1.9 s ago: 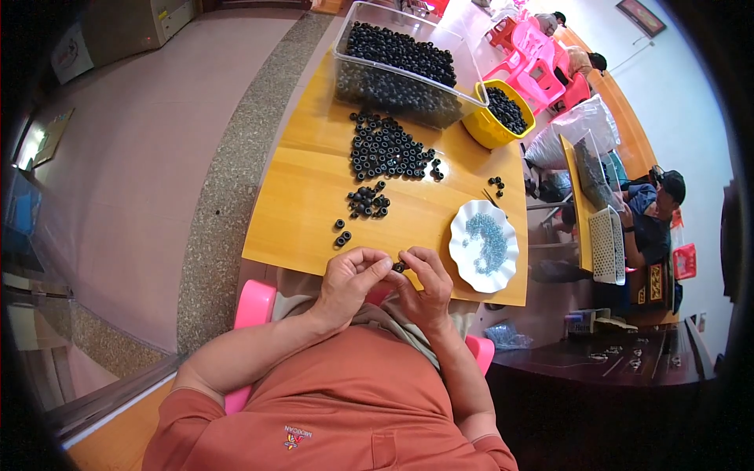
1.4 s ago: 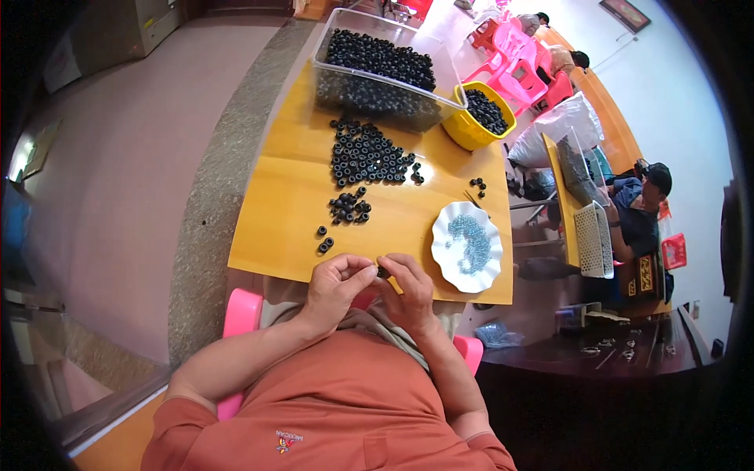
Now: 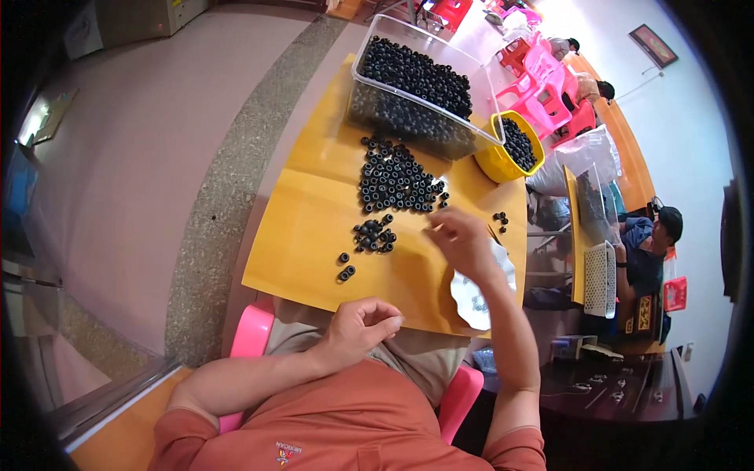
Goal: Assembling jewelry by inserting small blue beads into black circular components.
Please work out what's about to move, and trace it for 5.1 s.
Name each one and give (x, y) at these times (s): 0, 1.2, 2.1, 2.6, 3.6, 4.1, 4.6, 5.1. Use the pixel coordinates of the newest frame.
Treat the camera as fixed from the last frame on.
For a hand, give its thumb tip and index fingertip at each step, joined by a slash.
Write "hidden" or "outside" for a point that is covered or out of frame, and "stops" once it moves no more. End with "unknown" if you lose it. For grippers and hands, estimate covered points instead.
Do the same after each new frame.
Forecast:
black circular component: hidden (387, 251) (396, 296) (393, 300) (395, 308) (399, 313) stops
left hand: (398, 321)/(399, 319) (402, 320)/(402, 318) (386, 300)/(389, 297) (387, 304)/(387, 297) (388, 306)/(387, 304) (391, 310)/(390, 303) stops
right hand: (430, 233)/(430, 218) (395, 264)/(395, 253) (394, 302)/(396, 289) (390, 316)/(389, 299) (393, 316)/(399, 300) (391, 322)/(400, 305) (393, 321)/(401, 305) (399, 326)/(402, 312)

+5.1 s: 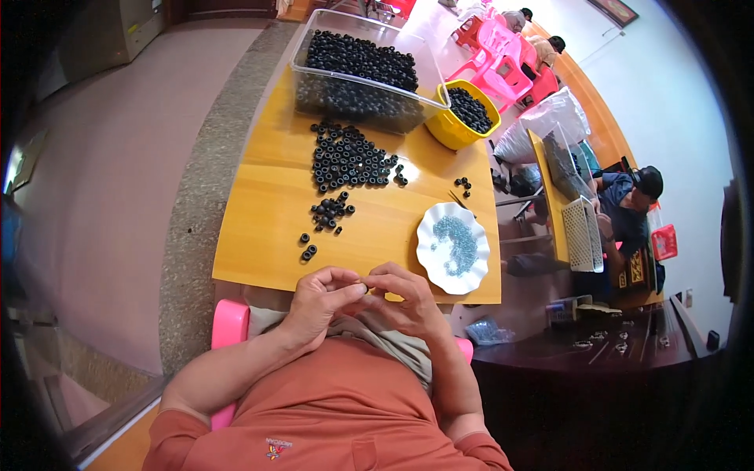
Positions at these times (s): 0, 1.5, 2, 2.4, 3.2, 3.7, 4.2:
right hand: (369, 299)/(367, 283) (440, 252)/(438, 249) (452, 246)/(449, 238) (447, 248)/(448, 244) (458, 248)/(460, 238) (486, 257)/(489, 254) (478, 258)/(473, 255)

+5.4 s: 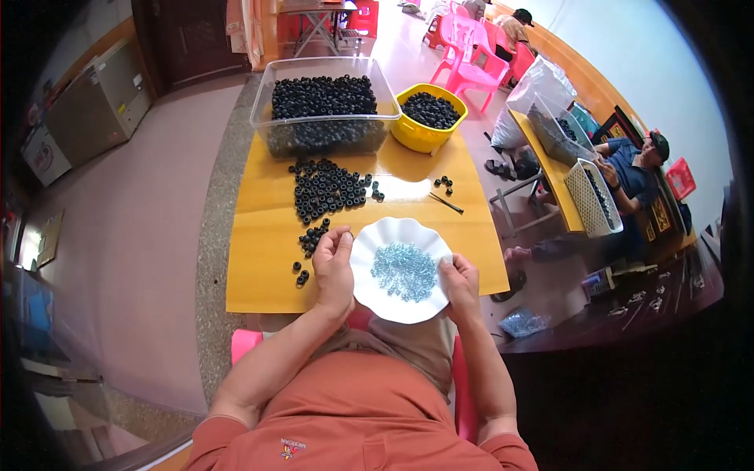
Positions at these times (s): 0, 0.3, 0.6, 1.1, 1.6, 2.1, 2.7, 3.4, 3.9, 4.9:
white scalloped dish of blue beads: (401, 270) (412, 262) (408, 261) (408, 262) (412, 267) (409, 268) (416, 283) (401, 261) (410, 267) (407, 267)
black circular component: (349, 233) hidden hidden hidden hidden hidden (374, 240) (350, 227) hidden hidden
left hand: (346, 234)/(349, 229) (363, 236)/(367, 232) (367, 237)/(373, 230) (367, 238)/(376, 233) (369, 240)/(374, 235) (370, 243)/(378, 237) (369, 239)/(373, 235) (350, 229)/(353, 225) (361, 237)/(365, 233) (365, 243)/(367, 236)
right hand: (442, 259)/(436, 260) (458, 251)/(452, 249) (453, 251)/(447, 251) (454, 252)/(448, 252) (454, 256)/(448, 254) (456, 257)/(450, 254) (456, 251)/(447, 254) (433, 264)/(434, 252) (450, 267)/(447, 248) (444, 270)/(441, 249)

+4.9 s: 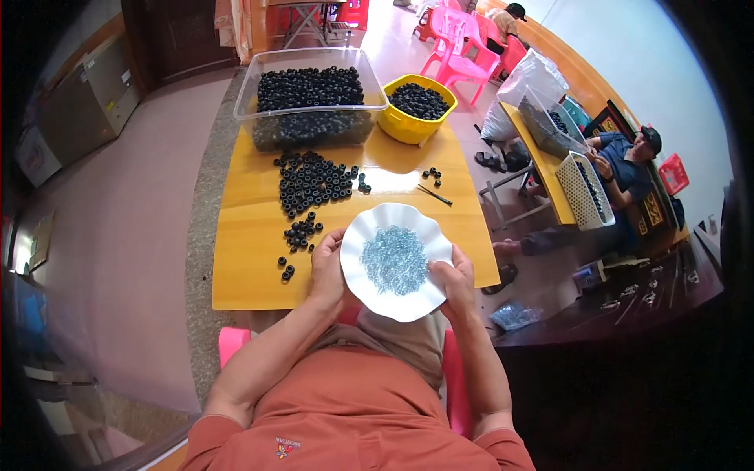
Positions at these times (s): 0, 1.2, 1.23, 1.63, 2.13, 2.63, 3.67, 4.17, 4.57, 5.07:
white scalloped dish of blue beads: (396, 261) (395, 275) (395, 278) (393, 270) (393, 258) (391, 269) stops
black circular component: hidden (353, 228) (353, 228) (350, 225) (335, 220) hidden hidden hidden hidden hidden
left hand: (353, 237)/(355, 230) (349, 229)/(352, 223) (348, 228)/(351, 222) (348, 226)/(350, 221) (331, 221)/(335, 216) (348, 232)/(350, 224) (349, 238)/(354, 229) stops

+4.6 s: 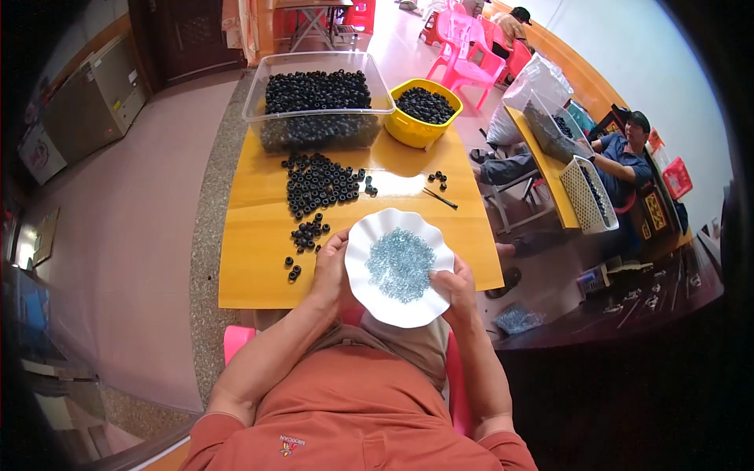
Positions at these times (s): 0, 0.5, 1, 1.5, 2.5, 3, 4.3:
white scalloped dish of blue beads: (399, 267) (396, 266) (397, 272) (406, 266) (409, 248) (394, 278) (394, 280)
right hand: (433, 276)/(427, 250) (433, 274)/(427, 250) (433, 278)/(425, 253) (443, 267)/(436, 248) (446, 264)/(443, 240) (438, 273)/(429, 247) (437, 275)/(429, 249)

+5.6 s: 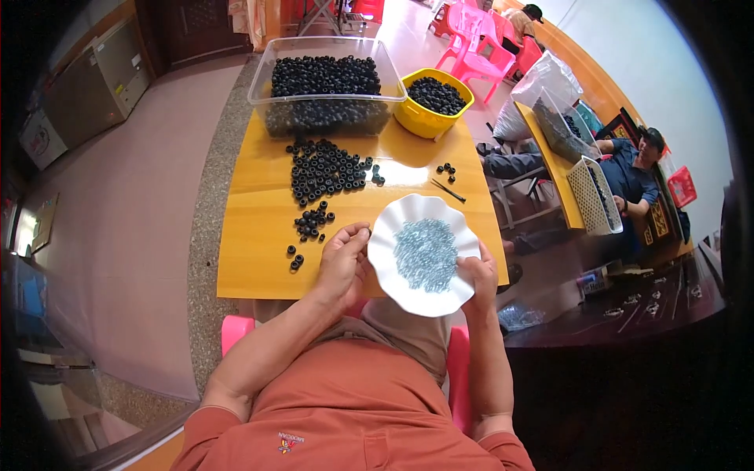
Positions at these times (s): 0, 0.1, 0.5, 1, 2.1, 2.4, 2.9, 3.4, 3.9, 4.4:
white scalloped dish of blue beads: (424, 254) (433, 246) (431, 237) stops
black circular component: (368, 231) (366, 231) (364, 233) (367, 241) (379, 256) stops
left hand: (364, 229)/(367, 225) (361, 229)/(364, 226) (360, 232)/(362, 228) (363, 242)/(366, 237) (375, 258)/(381, 253) stops
right hand: (462, 260)/(457, 234) (469, 254)/(466, 230) (461, 245)/(462, 227) (474, 277)/(482, 265) (458, 355)/(459, 343) (461, 318)/(462, 310) (445, 270)/(442, 264) (443, 266)/(439, 262) (443, 262)/(441, 259) (442, 264)/(438, 256)

